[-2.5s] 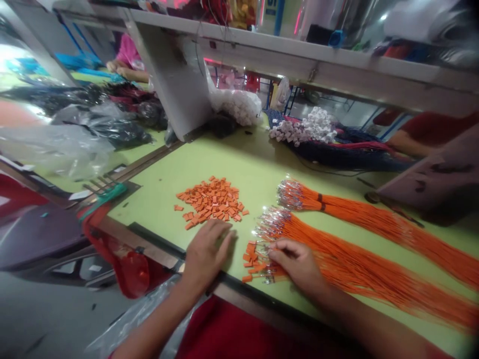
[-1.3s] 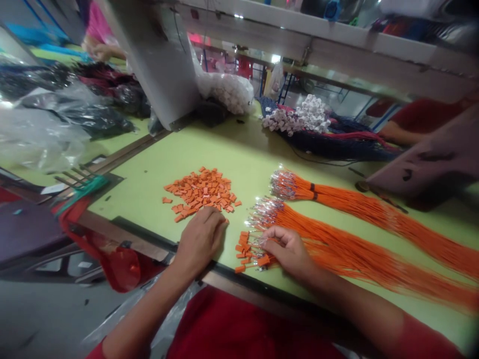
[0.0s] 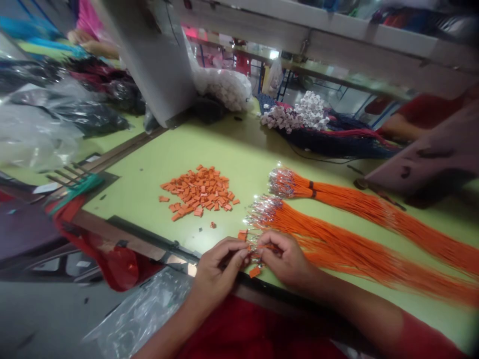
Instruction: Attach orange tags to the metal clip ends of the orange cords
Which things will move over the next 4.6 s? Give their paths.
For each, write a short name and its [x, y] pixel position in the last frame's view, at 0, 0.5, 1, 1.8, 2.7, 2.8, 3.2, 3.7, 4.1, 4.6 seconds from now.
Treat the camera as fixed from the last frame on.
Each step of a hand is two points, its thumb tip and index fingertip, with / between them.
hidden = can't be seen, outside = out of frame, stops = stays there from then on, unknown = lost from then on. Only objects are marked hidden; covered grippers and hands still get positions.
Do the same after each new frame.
left hand: [247, 253]/[253, 252] [216, 229]/[219, 221] [239, 239]/[240, 235] [251, 249]/[253, 244] [253, 248]/[252, 253] [253, 249]/[252, 253] [253, 251]/[253, 253] [228, 216]/[234, 212] [225, 211]/[228, 214] [229, 216]/[230, 213]
right hand: [260, 251]/[259, 257] [254, 245]/[254, 241] [259, 240]/[263, 245] [258, 248]/[262, 247] [262, 253]/[265, 257] [262, 254]/[264, 258] [257, 256]/[261, 258] [256, 242]/[259, 242] [259, 239]/[263, 240] [259, 239]/[265, 247]

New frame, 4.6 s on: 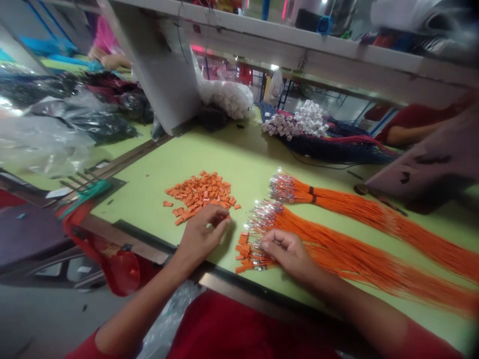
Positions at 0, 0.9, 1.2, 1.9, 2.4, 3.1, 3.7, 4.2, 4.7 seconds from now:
small orange tag: [227, 216] [252, 245] [253, 249] [253, 255] [252, 251] hidden hidden hidden hidden
small orange tag: hidden hidden hidden hidden hidden hidden [233, 224] [248, 249] [250, 254]
left hand: [230, 221]/[231, 217] [253, 249]/[245, 245] [252, 252]/[247, 250] [250, 259]/[251, 262] [248, 252]/[248, 254] [225, 220]/[226, 224] [234, 224]/[234, 228] [246, 251]/[249, 249] [249, 258]/[250, 258]
right hand: [259, 243]/[265, 252] [262, 247]/[270, 257] [261, 252]/[268, 259] [259, 256]/[260, 263] [259, 252]/[254, 259] [256, 244]/[258, 247] [260, 241]/[263, 243] [261, 248]/[260, 250] [259, 257]/[258, 262]

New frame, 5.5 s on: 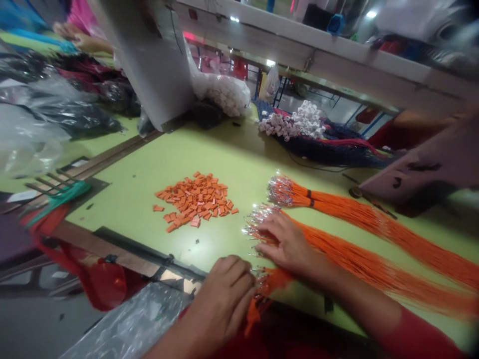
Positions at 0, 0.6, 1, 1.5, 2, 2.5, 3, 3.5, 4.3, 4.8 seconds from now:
left hand: [254, 288]/[261, 291] [241, 277]/[250, 275] [239, 254]/[245, 257] [241, 250]/[245, 239] [249, 238]/[249, 243] [247, 241]/[247, 248] [246, 243]/[248, 247] [240, 246]/[245, 243] [253, 236]/[252, 246] [252, 239]/[249, 249]
right hand: [258, 245]/[257, 232] [256, 242]/[252, 227] [255, 240]/[256, 228] [258, 245]/[256, 229] [264, 233]/[259, 227] [260, 237]/[262, 226] [262, 246]/[259, 244] [265, 242]/[260, 239] [261, 233]/[263, 242] [262, 242]/[260, 240]

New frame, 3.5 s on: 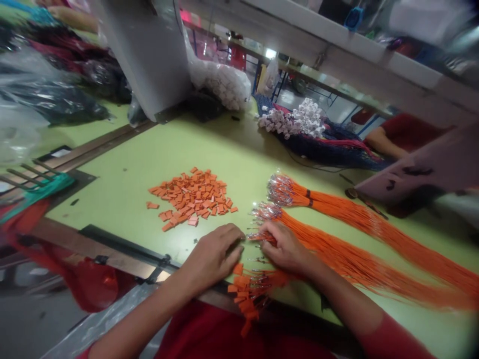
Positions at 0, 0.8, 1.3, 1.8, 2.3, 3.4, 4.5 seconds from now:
left hand: [240, 246]/[245, 243] [254, 237]/[252, 246] [253, 239]/[250, 249] [256, 245]/[256, 249] [258, 249]/[255, 258] [251, 235]/[252, 237] [253, 247]/[255, 249]
right hand: [265, 242]/[261, 239] [262, 233]/[263, 242] [263, 242]/[261, 240] [262, 239]/[264, 241] [261, 253]/[264, 252] [265, 242]/[266, 242] [261, 249]/[264, 250]

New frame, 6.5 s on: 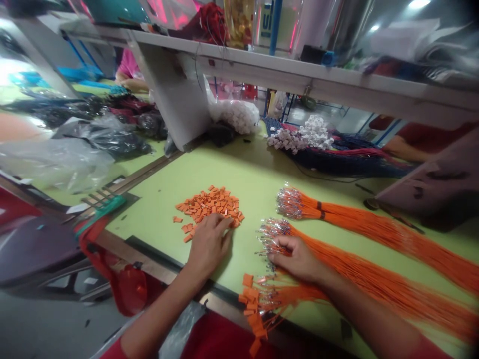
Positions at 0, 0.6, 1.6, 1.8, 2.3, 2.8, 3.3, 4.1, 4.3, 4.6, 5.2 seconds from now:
small orange tag: hidden [245, 247] [256, 257] [256, 257] [261, 258] hidden hidden hidden hidden hidden hidden
left hand: [229, 230]/[234, 227] [242, 242]/[249, 246] [252, 258]/[255, 259] [252, 258]/[256, 259] [260, 259]/[263, 261] [258, 276]/[265, 282] [258, 278]/[264, 284] [258, 274]/[263, 278] [259, 274]/[262, 272] [263, 256]/[266, 253] [261, 257]/[262, 260]
right hand: [267, 256]/[269, 258] [267, 255]/[268, 255] [265, 257]/[265, 258] [264, 258]/[266, 259] [266, 259]/[270, 262] [270, 251]/[268, 249] [271, 247]/[267, 246] [272, 246]/[265, 248] [270, 251]/[265, 253] [268, 251]/[272, 262] [269, 259]/[273, 261]

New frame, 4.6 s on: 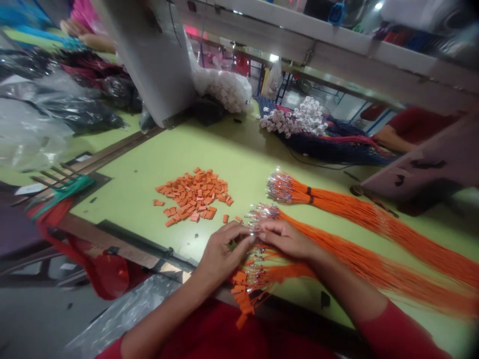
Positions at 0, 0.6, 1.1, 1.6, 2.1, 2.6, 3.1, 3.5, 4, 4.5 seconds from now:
small orange tag: [239, 218] [239, 218] [239, 218] [239, 221] [246, 236] [246, 240] [247, 242] [249, 244] [247, 240] [245, 239]
left hand: [251, 238]/[255, 236] [249, 240]/[250, 243] [248, 242]/[248, 247] [237, 220]/[240, 222] [247, 237]/[247, 236] [246, 238]/[246, 239] [247, 238]/[247, 242] [251, 241]/[249, 242] [249, 239]/[247, 239] [247, 235]/[246, 244]

